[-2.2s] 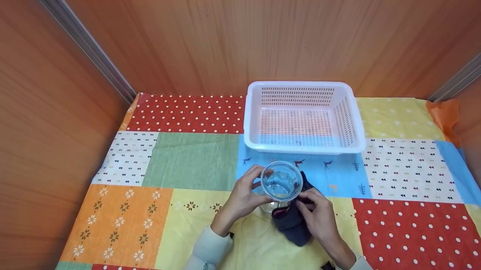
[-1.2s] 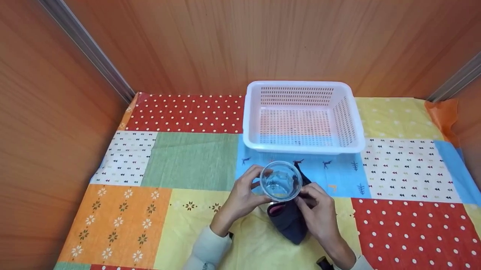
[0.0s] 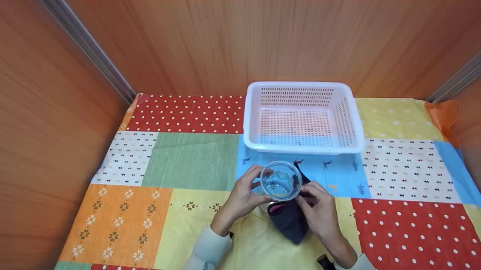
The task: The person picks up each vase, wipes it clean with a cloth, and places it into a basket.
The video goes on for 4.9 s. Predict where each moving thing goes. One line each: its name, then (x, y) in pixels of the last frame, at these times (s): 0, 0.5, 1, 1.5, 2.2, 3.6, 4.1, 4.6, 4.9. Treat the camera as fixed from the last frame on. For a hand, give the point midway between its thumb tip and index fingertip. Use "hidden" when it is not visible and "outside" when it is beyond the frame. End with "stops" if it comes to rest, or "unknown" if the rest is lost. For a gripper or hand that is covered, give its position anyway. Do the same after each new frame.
dark cloth with pink lining: (290, 216) (294, 220) (292, 218) (292, 218) (293, 220) (296, 222) (290, 217) (294, 220) (298, 224)

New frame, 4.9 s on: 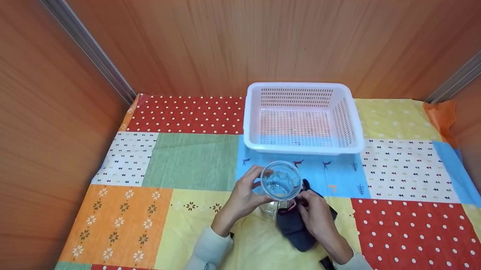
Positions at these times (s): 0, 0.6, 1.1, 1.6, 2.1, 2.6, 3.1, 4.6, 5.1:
dark cloth with pink lining: (298, 224) (295, 222) (291, 218) (294, 221) (291, 220) (290, 220) (289, 219) (289, 215) (290, 214)

